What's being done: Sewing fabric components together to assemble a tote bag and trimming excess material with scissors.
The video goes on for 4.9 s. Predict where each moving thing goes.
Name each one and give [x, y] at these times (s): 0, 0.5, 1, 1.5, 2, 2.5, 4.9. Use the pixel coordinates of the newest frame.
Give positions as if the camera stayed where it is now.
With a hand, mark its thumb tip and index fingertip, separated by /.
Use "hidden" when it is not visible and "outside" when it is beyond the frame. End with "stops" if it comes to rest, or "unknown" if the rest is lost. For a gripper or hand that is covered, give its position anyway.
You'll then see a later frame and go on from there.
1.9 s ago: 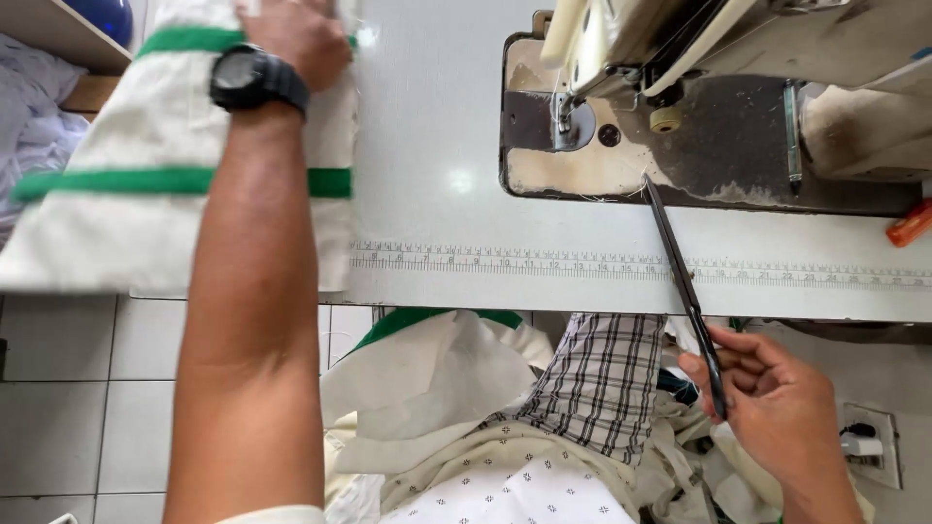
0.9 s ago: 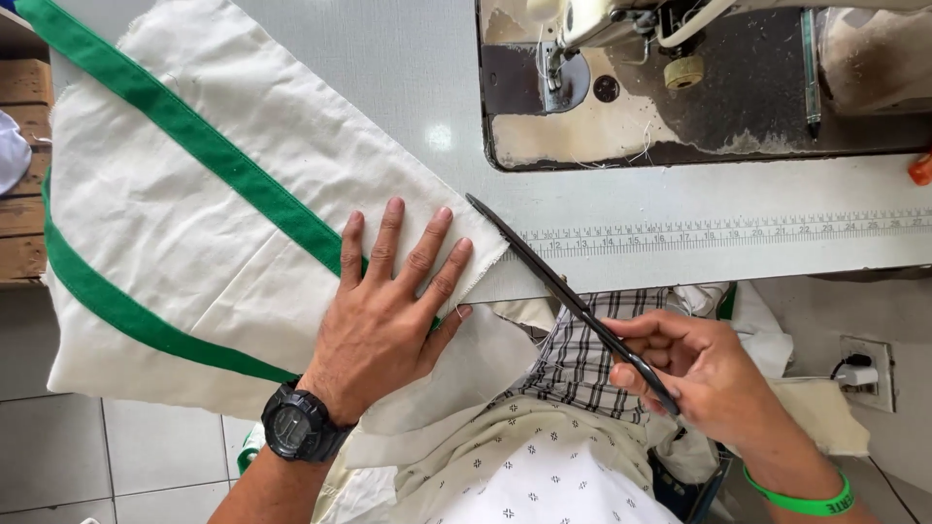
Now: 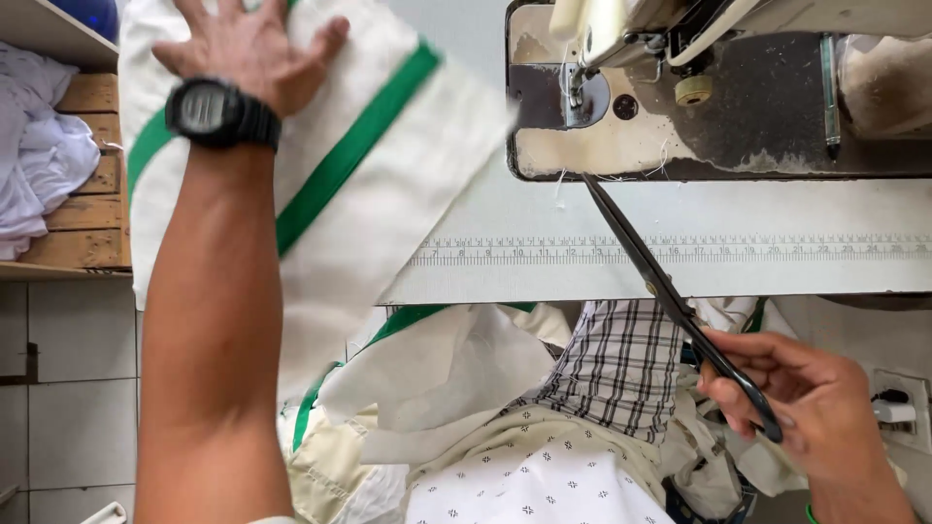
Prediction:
black scissors: [677, 306] [677, 354] [677, 369] [603, 296] [820, 185] [811, 109] [848, 135]
white and cream tote panel with green straps: [299, 160] [335, 264] [306, 251] [306, 245] [283, 181] [275, 176] [27, 104]
left hand: [344, 29]/outside [357, 188]/[310, 138] [411, 286]/[400, 203] [416, 285]/[401, 204] [323, 71]/[280, 13] [371, 97]/[290, 18] outside
right hand: [713, 389]/[710, 331] [712, 417]/[697, 366] [725, 428]/[696, 373] [636, 365]/[627, 321] [789, 264]/[837, 225] [811, 211]/[799, 148] outside

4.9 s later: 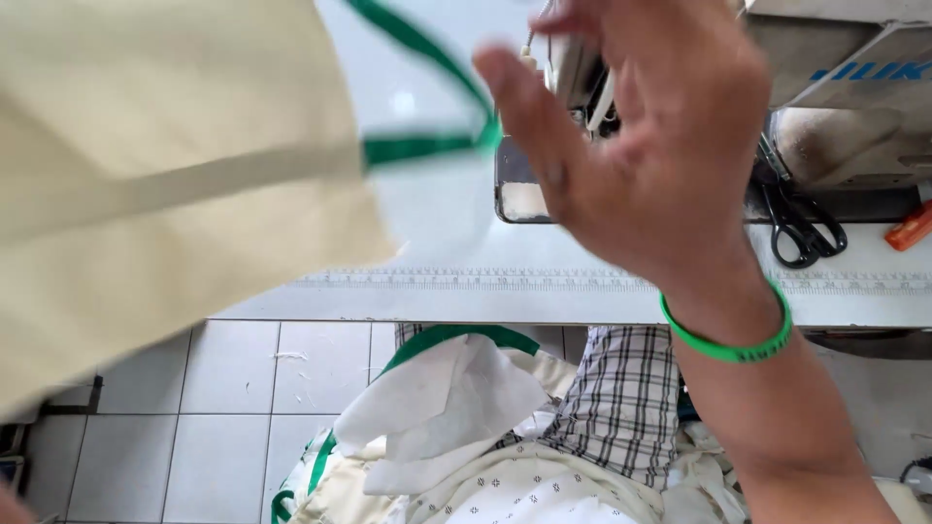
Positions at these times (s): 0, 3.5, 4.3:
white and cream tote panel with green straps: [160, 167] [371, 186] [371, 186]
white rectangular fabric piece: hidden outside [764, 400]
left hand: [73, 302]/[50, 264] [707, 457]/[747, 355] [663, 326]/[655, 288]
right hand: [492, 61]/[512, 17] [839, 458]/[837, 470] [797, 436]/[785, 374]

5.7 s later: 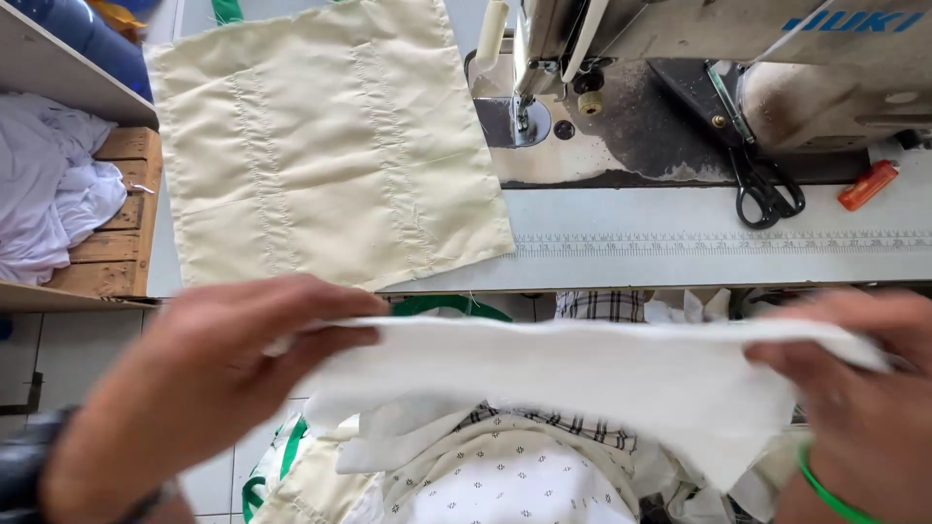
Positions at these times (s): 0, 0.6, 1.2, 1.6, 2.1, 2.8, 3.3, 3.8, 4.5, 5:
white rectangular fabric piece: [561, 371] [330, 196] [330, 183] [344, 167] [331, 202] [324, 200] [334, 190] stops
left hand: [356, 347]/[379, 305] [452, 143]/[461, 115] [445, 95]/[433, 94] [324, 45]/[294, 51] [440, 110]/[429, 109] [453, 113]/[441, 108] [451, 107]/[444, 107] [449, 106]/[443, 103] [480, 182]/[455, 123] [482, 200]/[458, 121]
right hand: [748, 333]/[793, 312] [469, 150]/[470, 134] [486, 216]/[504, 209] [469, 234]/[463, 202] [501, 220]/[515, 217] [535, 244]/[528, 226] [515, 238]/[509, 232] [516, 238]/[509, 234] [515, 239]/[512, 228] [517, 240]/[515, 228]

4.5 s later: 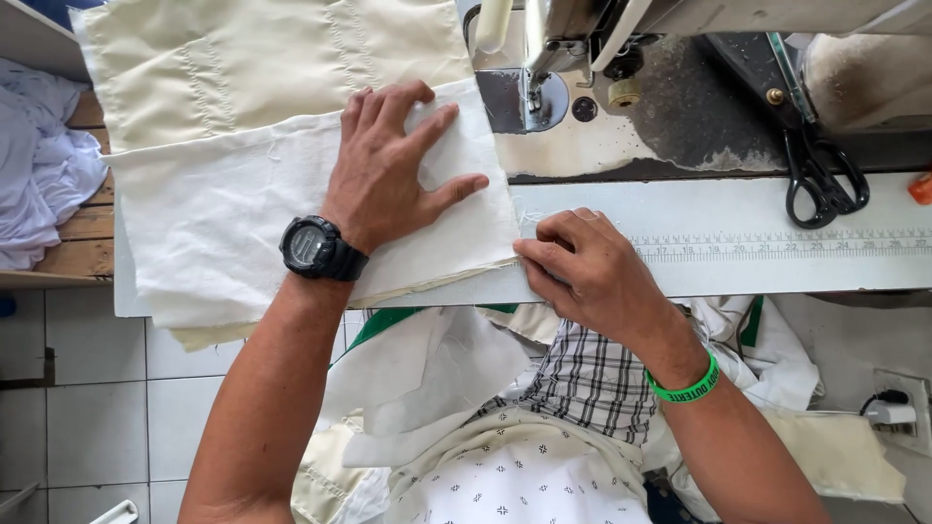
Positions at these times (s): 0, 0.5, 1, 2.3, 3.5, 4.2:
white and cream tote panel with green straps: [299, 131] [299, 131] [299, 131] [332, 146] [364, 109] [364, 111]
white rectangular fabric piece: [313, 208] [310, 205] [313, 203] [338, 225] [362, 186] [364, 186]
left hand: [483, 184]/[452, 112] [486, 205]/[456, 109] [488, 206]/[455, 115] [507, 257]/[496, 155] [533, 227]/[538, 129] [531, 228]/[537, 132]
right hand: [524, 256]/[520, 244] [526, 256]/[524, 244] [530, 258]/[525, 244] [628, 260]/[628, 225] [857, 127]/outside [850, 141]/outside

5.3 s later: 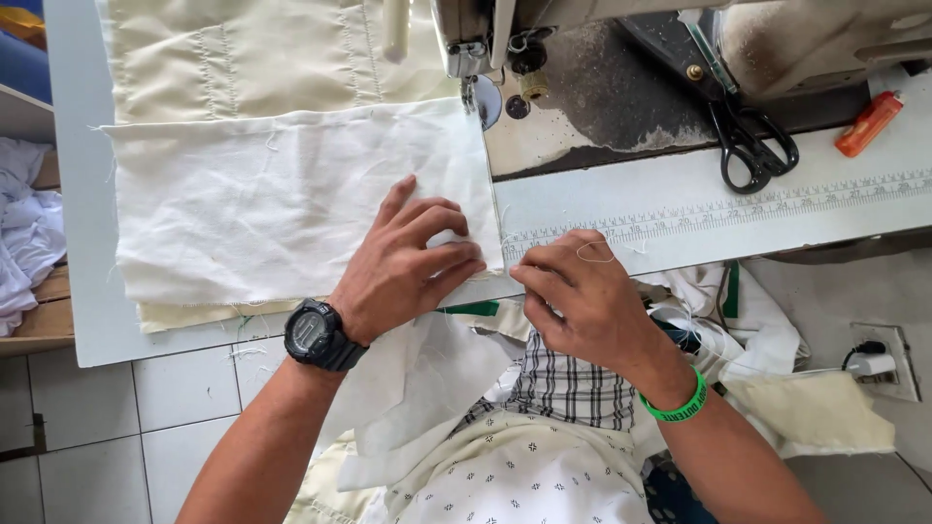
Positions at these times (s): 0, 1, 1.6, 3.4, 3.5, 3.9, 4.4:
white and cream tote panel with green straps: [299, 128] [285, 96] [270, 24] outside outside [293, 249] [329, 301]
white rectangular fabric piece: [306, 204] [290, 173] [277, 99] [280, 61] [281, 79] [389, 246] [423, 294]
left hand: [485, 260]/[473, 256] [467, 229]/[467, 196] [454, 156]/[454, 123] [339, 23]/[338, 6] [285, 45]/[277, 25] [316, 277]/[274, 256] [371, 327]/[347, 276]
right hand: [522, 281]/[516, 268] [495, 271]/[488, 242] [485, 197]/[476, 166] unknown

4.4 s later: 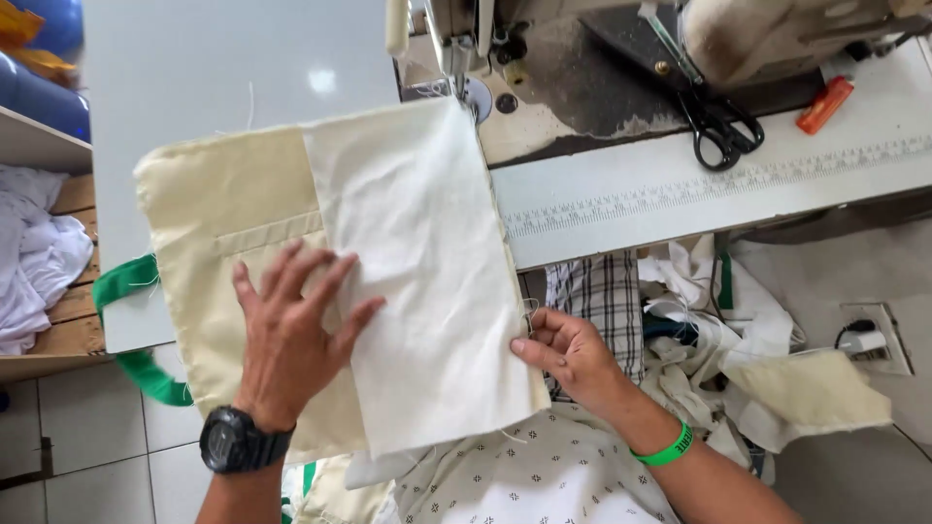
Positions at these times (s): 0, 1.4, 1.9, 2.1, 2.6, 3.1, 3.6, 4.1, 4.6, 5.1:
white and cream tote panel with green straps: [335, 284] [331, 271] [350, 300] [342, 285] [338, 290] [334, 267] [328, 245] [327, 219] stops
white rectangular fabric piece: [422, 277] [413, 258] [438, 281] [432, 266] [421, 278] [416, 261] [413, 242] [410, 222] [411, 222] [407, 215]
left hand: [374, 306]/[351, 259] [339, 255]/[331, 233] [458, 205]/[419, 130] [447, 187]/[415, 130] [457, 218]/[460, 197] [473, 229]/[474, 184] [473, 231]/[483, 189] [474, 218]/[480, 183] [465, 183]/[471, 145] [460, 164]/[462, 125]
right hand: [512, 357]/[514, 348] [509, 385]/[511, 373] unknown

